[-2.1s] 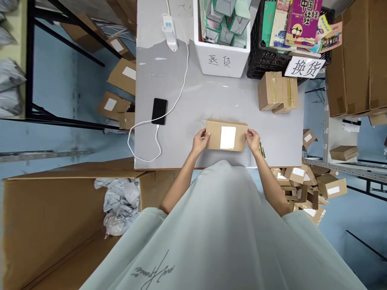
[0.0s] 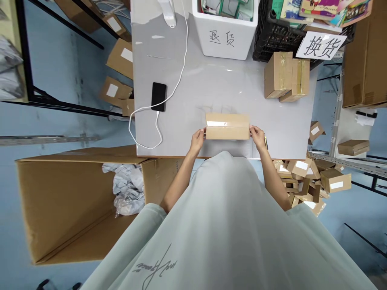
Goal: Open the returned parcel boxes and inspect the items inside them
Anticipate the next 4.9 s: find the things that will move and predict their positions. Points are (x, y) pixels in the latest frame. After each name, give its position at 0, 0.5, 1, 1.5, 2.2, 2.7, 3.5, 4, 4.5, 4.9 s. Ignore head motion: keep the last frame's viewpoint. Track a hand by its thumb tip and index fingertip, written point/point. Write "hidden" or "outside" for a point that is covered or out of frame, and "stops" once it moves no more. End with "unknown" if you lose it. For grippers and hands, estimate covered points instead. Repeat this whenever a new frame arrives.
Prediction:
small cardboard parcel box: (227, 126) (228, 126) (228, 126) (228, 127) (230, 125) (209, 125) (232, 125) (247, 124) (238, 126) (252, 124)
left hand: (205, 129)/(208, 129) (209, 139)/(208, 132) (210, 132)/(208, 128) (215, 138)/(212, 136) (209, 126)/(208, 126) (185, 125)/(188, 126) (212, 124)/(215, 125) (235, 122)/(229, 109) (230, 140)/(223, 140) (248, 144)/(246, 135)
right hand: (250, 125)/(247, 127) (245, 138)/(244, 133) (246, 129)/(246, 125) (246, 135)/(244, 135) (246, 125)/(248, 122) (227, 125)/(231, 121) (254, 126)/(252, 128) unknown

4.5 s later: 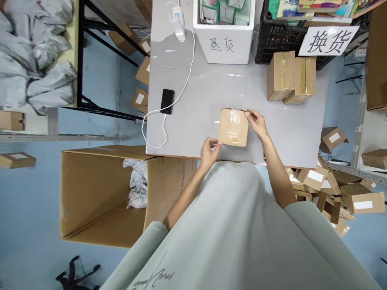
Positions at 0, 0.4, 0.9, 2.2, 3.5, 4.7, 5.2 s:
small cardboard parcel box: (233, 127) (248, 125) (244, 127) (241, 127) (255, 129) (229, 127) (250, 130)
yellow and black utility knife: (265, 150) (265, 150) (265, 150) (265, 150) (265, 150) (266, 147) (249, 131)
left hand: (223, 141)/(217, 142) (243, 146)/(243, 138) (227, 133)/(225, 132) (235, 134)/(227, 127) (239, 134)/(238, 131) (214, 133)/(211, 115) (237, 138)/(232, 121)
right hand: (246, 113)/(244, 109) (253, 127)/(264, 113) (261, 129)/(265, 122) (261, 133)/(262, 127) (260, 135)/(275, 120) (264, 149)/(268, 147) (255, 137)/(253, 128)

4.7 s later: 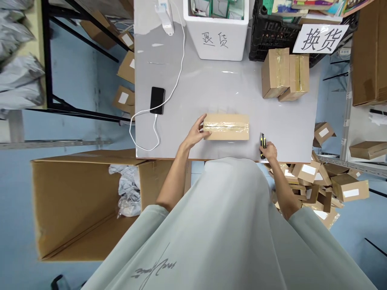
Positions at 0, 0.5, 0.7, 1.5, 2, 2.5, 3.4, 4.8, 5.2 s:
small cardboard parcel box: (226, 126) (248, 128) (248, 127) (247, 126) (247, 127) (248, 127) (253, 129) (238, 132) (236, 132)
yellow and black utility knife: (263, 145) (248, 130) (237, 131) (237, 129) (238, 128) (236, 130) (267, 128) (235, 134) (240, 132)
left hand: (212, 133)/(207, 115) (235, 137)/(229, 120) (236, 137)/(229, 120) (235, 137)/(229, 119) (235, 136)/(229, 120) (235, 136)/(228, 120) (238, 138)/(232, 121) (230, 141)/(218, 123) (229, 140)/(217, 122)
right hand: (262, 147)/(264, 145) (254, 136)/(252, 126) (247, 134)/(241, 127) (247, 129)/(238, 126) (247, 129)/(236, 127) (243, 132)/(235, 129) (276, 130)/(263, 128) (240, 136)/(233, 130) (246, 134)/(242, 133)

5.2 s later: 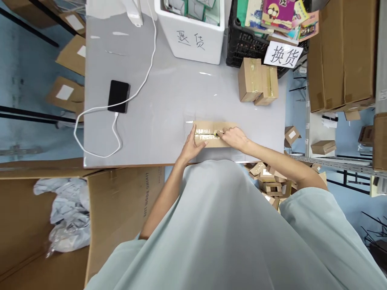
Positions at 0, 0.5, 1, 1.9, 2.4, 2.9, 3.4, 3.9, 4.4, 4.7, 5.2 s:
small cardboard parcel box: (216, 134) (217, 134) (219, 136) (199, 139) (199, 139) (200, 141) (207, 135) (204, 139) (202, 141) (202, 139) (201, 130)
yellow and black utility knife: (220, 133) (250, 137) (246, 148) (229, 142) (227, 140) (232, 154) (233, 145) (203, 120) (234, 126) (228, 146) (230, 135)
left hand: (208, 142)/(195, 124) (208, 142)/(195, 124) (223, 139)/(227, 126) (205, 138)/(201, 126) (205, 139)/(201, 126) (208, 140)/(204, 129) (204, 130)/(195, 121) (211, 145)/(206, 152) (214, 141)/(210, 132) (214, 137)/(209, 126) (215, 128)/(209, 117)
right hand: (225, 135)/(221, 134) (251, 139)/(248, 136) (246, 151)/(244, 148) (227, 141)/(224, 138) (226, 141)/(223, 137) (231, 155)/(226, 151) (229, 143)/(230, 142) (207, 126)/(203, 121) (229, 128)/(228, 127) (226, 145)/(225, 141) (227, 135)/(226, 130)

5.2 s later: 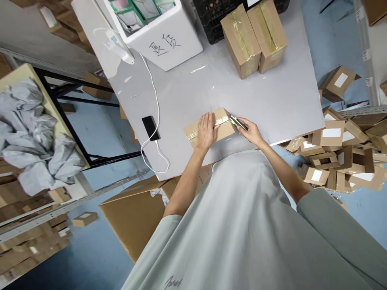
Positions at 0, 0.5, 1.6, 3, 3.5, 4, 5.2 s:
yellow and black utility knife: (238, 123) (239, 119) (268, 124) stops
colorful item in clear plastic bag: hidden hidden hidden (205, 130) (205, 130) (205, 130) (209, 121)
left hand: (220, 123)/(213, 112) (220, 122)/(213, 112) (195, 124)/(200, 120) (187, 141)/(186, 126) (205, 140)/(213, 130) (206, 131)/(205, 126) (213, 125)/(211, 119)
right hand: (235, 125)/(234, 118) (239, 124)/(233, 117) (238, 125)/(235, 113) (226, 128)/(231, 120) (246, 120)/(245, 123) (244, 115)/(245, 121) (242, 114)/(245, 120)

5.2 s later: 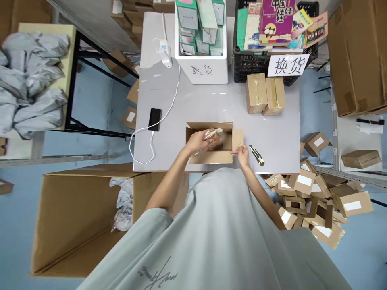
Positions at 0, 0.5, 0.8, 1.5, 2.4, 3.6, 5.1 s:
small cardboard parcel box: (213, 143) (220, 144) (226, 147) (222, 146) (283, 134) (284, 137) (284, 137)
colorful item in clear plastic bag: (212, 137) (163, 136) (186, 144) (190, 144) (190, 144) (193, 146) (202, 147)
left hand: (214, 141)/(214, 136) (152, 127)/(155, 130) (186, 136)/(184, 138) (208, 162)/(211, 147) (260, 133)/(263, 127) (189, 150)/(189, 146) unknown
right hand: (239, 141)/(240, 147) (246, 145)/(248, 152) (249, 150)/(253, 159) (234, 159)/(238, 155) (292, 152)/(292, 149) (200, 149)/(204, 146) (227, 146)/(231, 150)

